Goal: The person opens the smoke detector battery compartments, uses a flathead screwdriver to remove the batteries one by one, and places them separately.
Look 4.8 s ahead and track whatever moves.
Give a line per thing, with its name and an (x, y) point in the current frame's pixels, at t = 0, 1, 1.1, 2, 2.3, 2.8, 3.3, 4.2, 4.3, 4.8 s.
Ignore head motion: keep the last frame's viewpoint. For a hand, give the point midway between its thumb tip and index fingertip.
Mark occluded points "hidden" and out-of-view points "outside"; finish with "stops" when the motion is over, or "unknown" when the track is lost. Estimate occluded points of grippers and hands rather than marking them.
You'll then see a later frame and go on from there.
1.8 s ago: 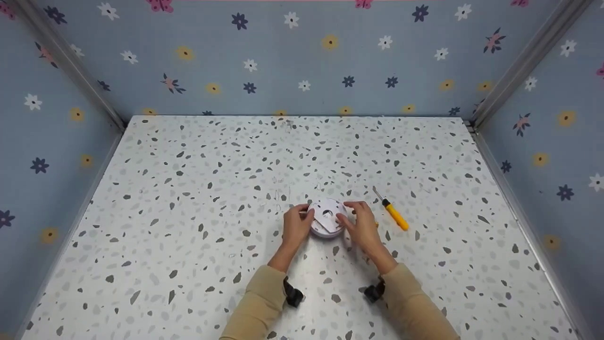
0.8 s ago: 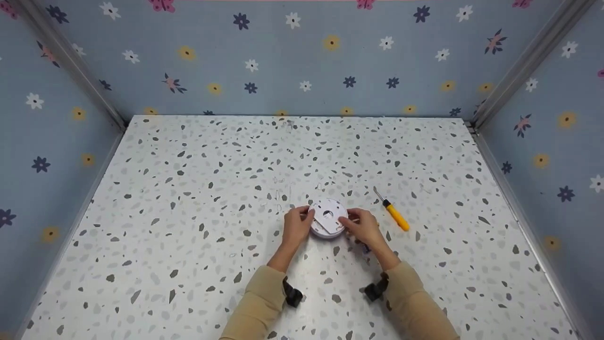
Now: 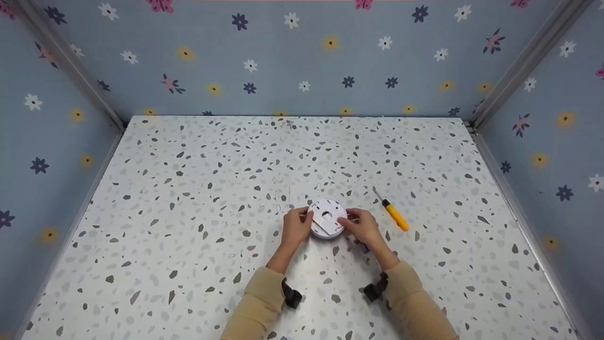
white plastic mounting plate: (327, 214) (327, 215) (327, 215) (328, 214) (327, 215) (327, 214) (329, 214) (332, 211) (333, 209) (339, 207)

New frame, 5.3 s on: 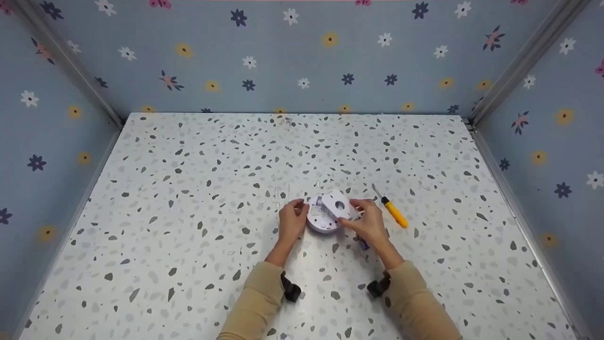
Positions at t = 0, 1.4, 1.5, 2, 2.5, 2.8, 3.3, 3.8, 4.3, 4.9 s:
white plastic mounting plate: (339, 205) (341, 202) (341, 202) (339, 203) (336, 205) (333, 205) (328, 205) (326, 206) stops
left hand: (299, 198) (313, 210) (312, 210) (304, 207) (300, 204) (299, 204) (296, 202) (298, 199) stops
right hand: (337, 206) (341, 204) (341, 204) (339, 205) (335, 206) (332, 205) (328, 204) stops

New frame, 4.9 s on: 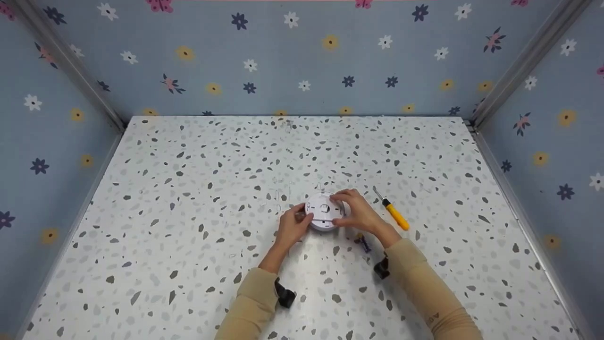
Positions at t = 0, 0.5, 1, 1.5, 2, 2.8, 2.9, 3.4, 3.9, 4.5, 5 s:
right hand: (324, 205) (331, 194) (332, 195) (331, 197) (332, 199) (330, 199) (331, 199) (331, 200) (332, 198) (333, 198) (334, 202)

